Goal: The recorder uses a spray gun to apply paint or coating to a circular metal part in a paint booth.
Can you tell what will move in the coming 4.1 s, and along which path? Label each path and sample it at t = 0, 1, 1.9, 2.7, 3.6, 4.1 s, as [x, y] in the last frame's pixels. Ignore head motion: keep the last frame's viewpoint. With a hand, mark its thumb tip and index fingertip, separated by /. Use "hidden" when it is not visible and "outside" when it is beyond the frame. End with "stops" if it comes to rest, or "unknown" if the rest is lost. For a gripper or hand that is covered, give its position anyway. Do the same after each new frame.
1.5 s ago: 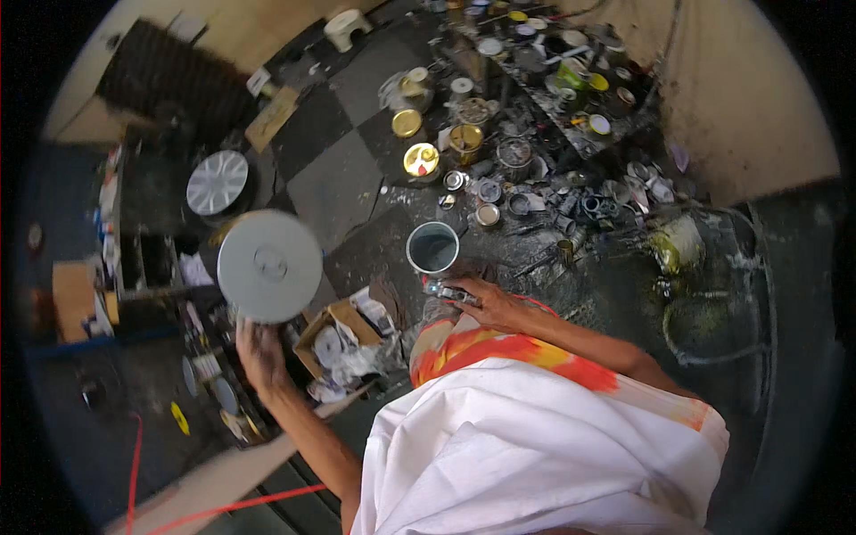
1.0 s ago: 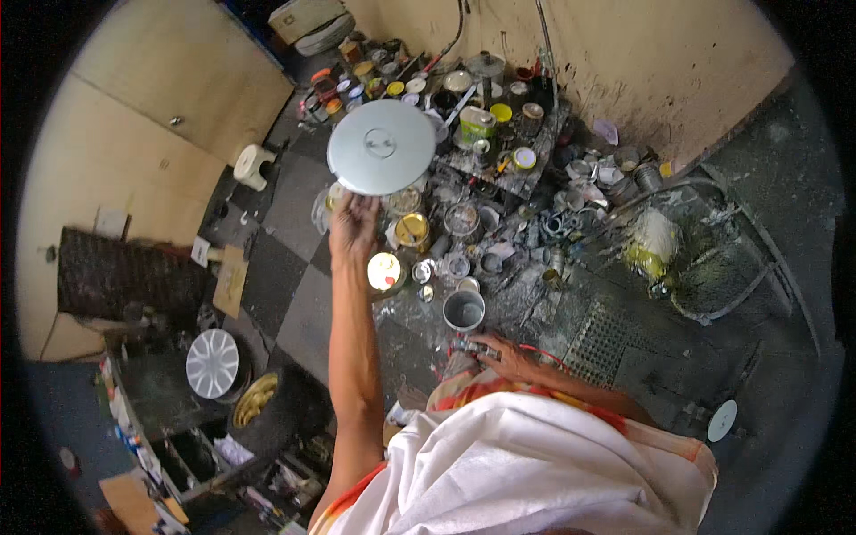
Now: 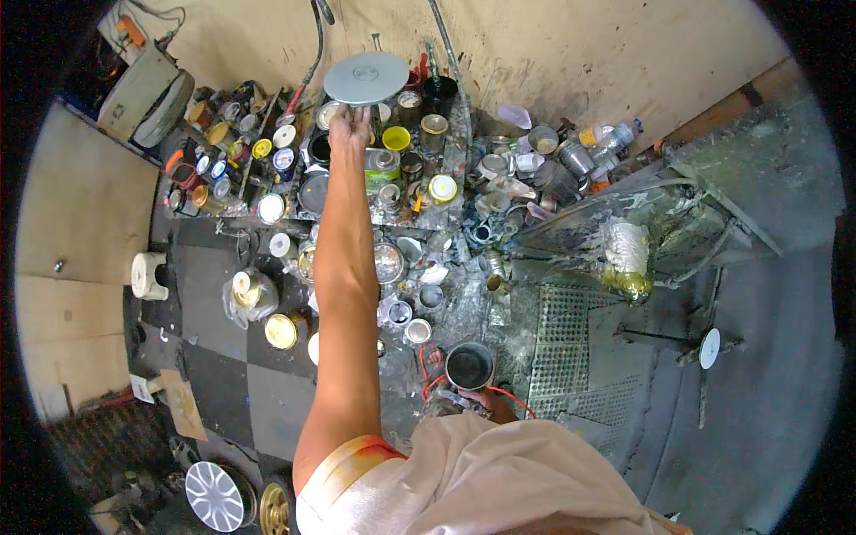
grey round hubcap: [709, 348] [709, 348] [709, 348] [709, 348] [650, 450] [653, 499]
metal spray gun with paint cup: [465, 387] [457, 386] [517, 511] [585, 520] [639, 514] outside
left hand: [340, 102]/[345, 96] [312, 214]/[319, 217] [593, 417]/[591, 413] [699, 311]/[681, 307] [677, 447]/[679, 435] [691, 508]/[687, 498]
right hand: [474, 401]/[467, 382] [473, 410]/[460, 395] [543, 488]/[530, 504] [577, 500]/[580, 507] [628, 505]/[637, 509] outside

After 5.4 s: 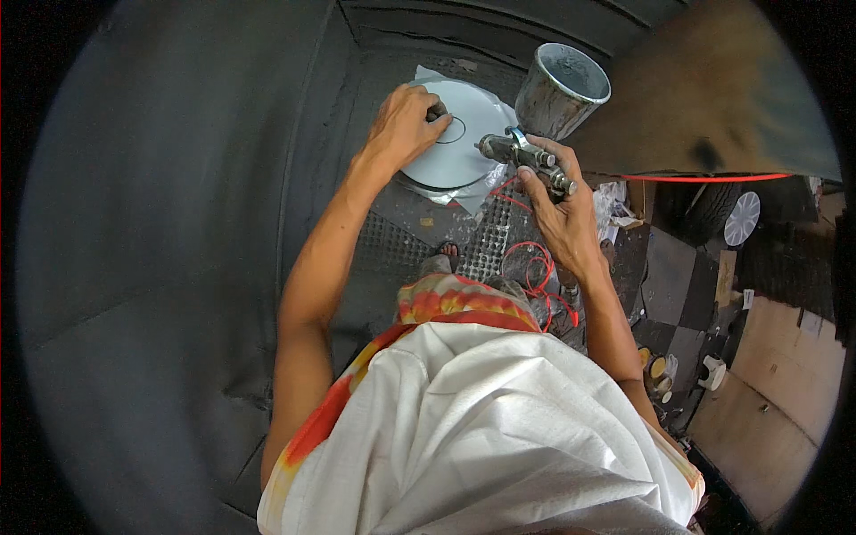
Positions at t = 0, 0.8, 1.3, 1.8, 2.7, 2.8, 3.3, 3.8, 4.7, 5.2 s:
grey round hubcap: [451, 132] [428, 119] [428, 119] [428, 119] [428, 119] [428, 119] [426, 116] [424, 113] [427, 109] [415, 120]
metal spray gun with paint cup: [531, 134] [517, 170] [500, 166] [516, 162] [486, 139] [488, 130] [501, 138] [509, 147] [479, 135] [503, 121]
turntable covered in masking paper: [455, 154] [455, 154] [455, 154] [455, 154] [455, 154] [455, 154] [422, 118] [423, 121] [428, 120] [418, 130]
left hand: [448, 118]/[438, 109] [438, 190]/[416, 148] [424, 185]/[407, 140] [442, 97]/[423, 80] [410, 173]/[404, 131] [400, 152]/[389, 116] [374, 135]/[376, 153] [454, 178]/[453, 140] [408, 125]/[406, 94] [450, 106]/[429, 93]
right hand: [523, 172]/[532, 144] [510, 203]/[517, 178] [496, 204]/[502, 176] [507, 193]/[517, 169] [483, 164]/[489, 146] [483, 154]/[490, 136] [495, 163]/[503, 147] [502, 174]/[509, 154] [472, 166]/[480, 143] [489, 149]/[499, 131]

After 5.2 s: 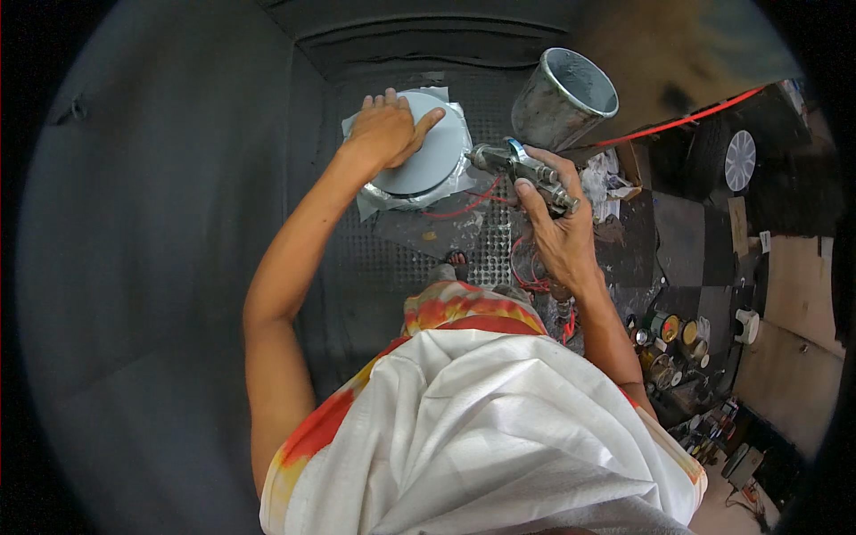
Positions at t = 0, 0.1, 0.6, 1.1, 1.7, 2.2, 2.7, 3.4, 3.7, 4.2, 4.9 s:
grey round hubcap: [415, 147] [415, 147] [415, 147] [415, 147] [394, 163] [392, 162] [390, 165] [390, 165] [391, 164] [391, 166] [400, 154]
metal spray gun with paint cup: [528, 146] [522, 161] [556, 206] [545, 174] [531, 192] [551, 193] [525, 195] [537, 172] [555, 190] [513, 211] [550, 184]
turntable covered in masking paper: [412, 158] [412, 158] [412, 158] [412, 158] [398, 167] [398, 167] [398, 169] [399, 169] [399, 169] [398, 171] [404, 162]
left hand: [435, 121]/[400, 106] [449, 136]/[413, 115] [445, 227]/[468, 246] [401, 207]/[434, 192] [343, 213]/[371, 204] [355, 228]/[383, 217] [381, 220]/[411, 207] [387, 217]/[416, 205] [390, 224]/[422, 210] [401, 213]/[436, 197] [321, 226]/[349, 205]
right hand: [517, 190]/[523, 159] [515, 199]/[521, 172] [548, 241]/[554, 216] [534, 211]/[541, 185] [527, 234]/[533, 200] [543, 229]/[549, 201] [521, 237]/[526, 204] [528, 215]/[535, 184] [547, 220]/[557, 195] [507, 251]/[514, 220] [540, 219]/[549, 193]

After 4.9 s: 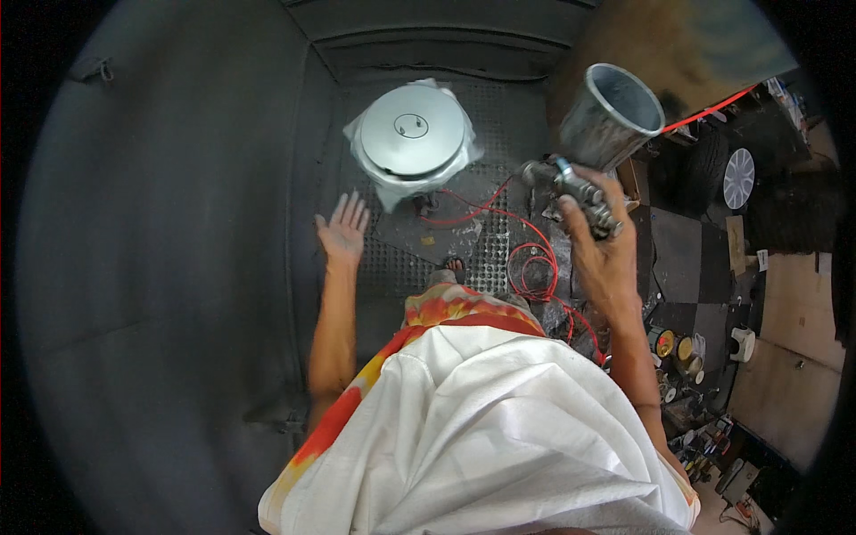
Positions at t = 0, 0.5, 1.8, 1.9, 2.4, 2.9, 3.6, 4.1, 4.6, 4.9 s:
metal spray gun with paint cup: [575, 166] [549, 181] [570, 173] [540, 196] [589, 157] [587, 171] [576, 143] [667, 130] [669, 132] [624, 129]
left hand: [315, 213]/[346, 193] [373, 219]/[414, 208] [387, 209]/[421, 200] [382, 209]/[420, 200] [309, 182]/[343, 164] [374, 230]/[406, 229] [576, 240]/[580, 238] [655, 247]/[652, 222] [663, 245]/[657, 225] [613, 233]/[608, 222]
right hand: [564, 203]/[574, 176] [546, 226]/[550, 194] [560, 213]/[567, 184] [531, 245]/[538, 210] [573, 193]/[583, 165] [581, 210]/[585, 180] [581, 195]/[576, 165] [669, 173]/[664, 135] [675, 168]/[665, 138] [628, 161]/[620, 136]

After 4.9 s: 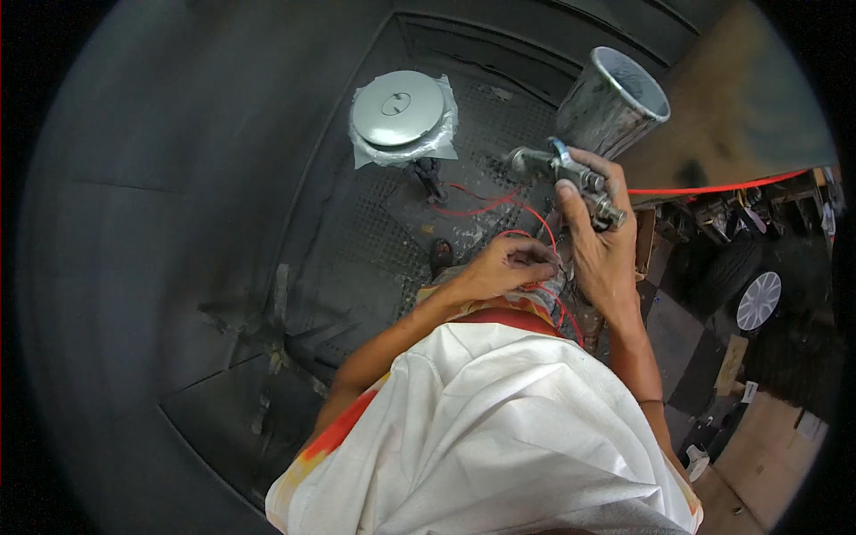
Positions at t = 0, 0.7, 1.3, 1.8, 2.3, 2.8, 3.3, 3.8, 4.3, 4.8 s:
metal spray gun with paint cup: [572, 152] [531, 99] [515, 100] [528, 126] [481, 127] [539, 106] [524, 88] [527, 146] [463, 187] [553, 112]
left hand: [552, 273]/[557, 262] [417, 172]/[437, 167] [421, 175]/[435, 169] [348, 167]/[355, 159] [353, 195]/[371, 189] [383, 181]/[418, 181] [388, 178]/[422, 173] [319, 183]/[355, 177] [362, 206]/[401, 206] [384, 182]/[424, 175]
right hand: [563, 187]/[570, 160] [532, 132]/[539, 108] [504, 132]/[515, 109] [515, 160]/[528, 134] [475, 163]/[482, 132] [527, 137]/[539, 114] [513, 125]/[524, 99] [510, 186]/[521, 144] [454, 234]/[461, 185] [537, 147]/[551, 122]

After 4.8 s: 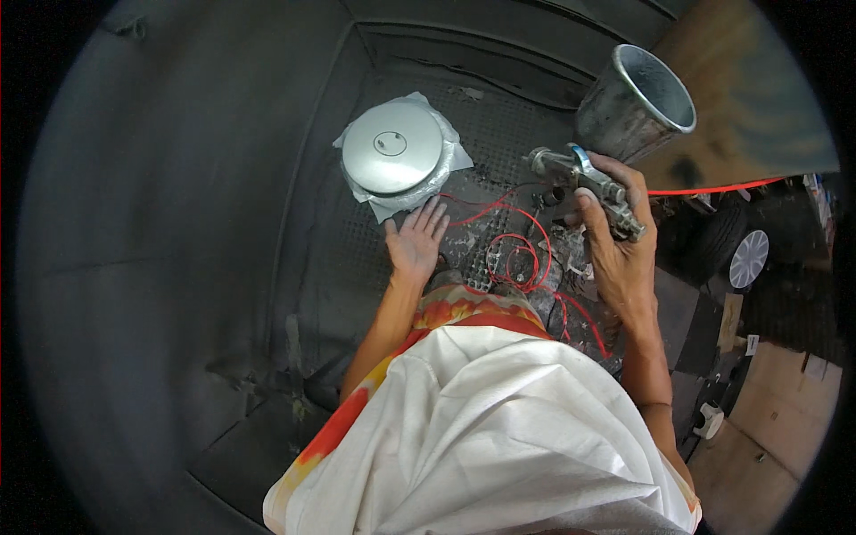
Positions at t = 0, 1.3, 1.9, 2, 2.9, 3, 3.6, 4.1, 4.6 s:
grey round hubcap: [391, 146] [402, 142] [392, 132] [392, 132] [386, 137] [391, 135] [405, 125] stops
metal spray gun with paint cup: [591, 158] [574, 129] [612, 134] [607, 138] [547, 175] [543, 187] [571, 173] [624, 146] [559, 199]
turntable covered in masking paper: [397, 156] [404, 152] [395, 141] [395, 141] [390, 146] [395, 145] [407, 135] stops
left hand: [384, 217]/[423, 201] [332, 241]/[367, 227] [421, 232]/[447, 242] [436, 228]/[461, 241] [344, 217]/[381, 209] [319, 216]/[349, 203] [393, 277]/[401, 288] [404, 265]/[411, 278] [414, 242]/[436, 258]
right hand: [577, 198]/[587, 168] [560, 171]/[571, 139] [603, 174]/[611, 144] [598, 176]/[607, 147] [544, 220]/[548, 185] [541, 226]/[548, 193] [571, 218]/[575, 183] [614, 185]/[623, 155] [557, 246]/[563, 208]

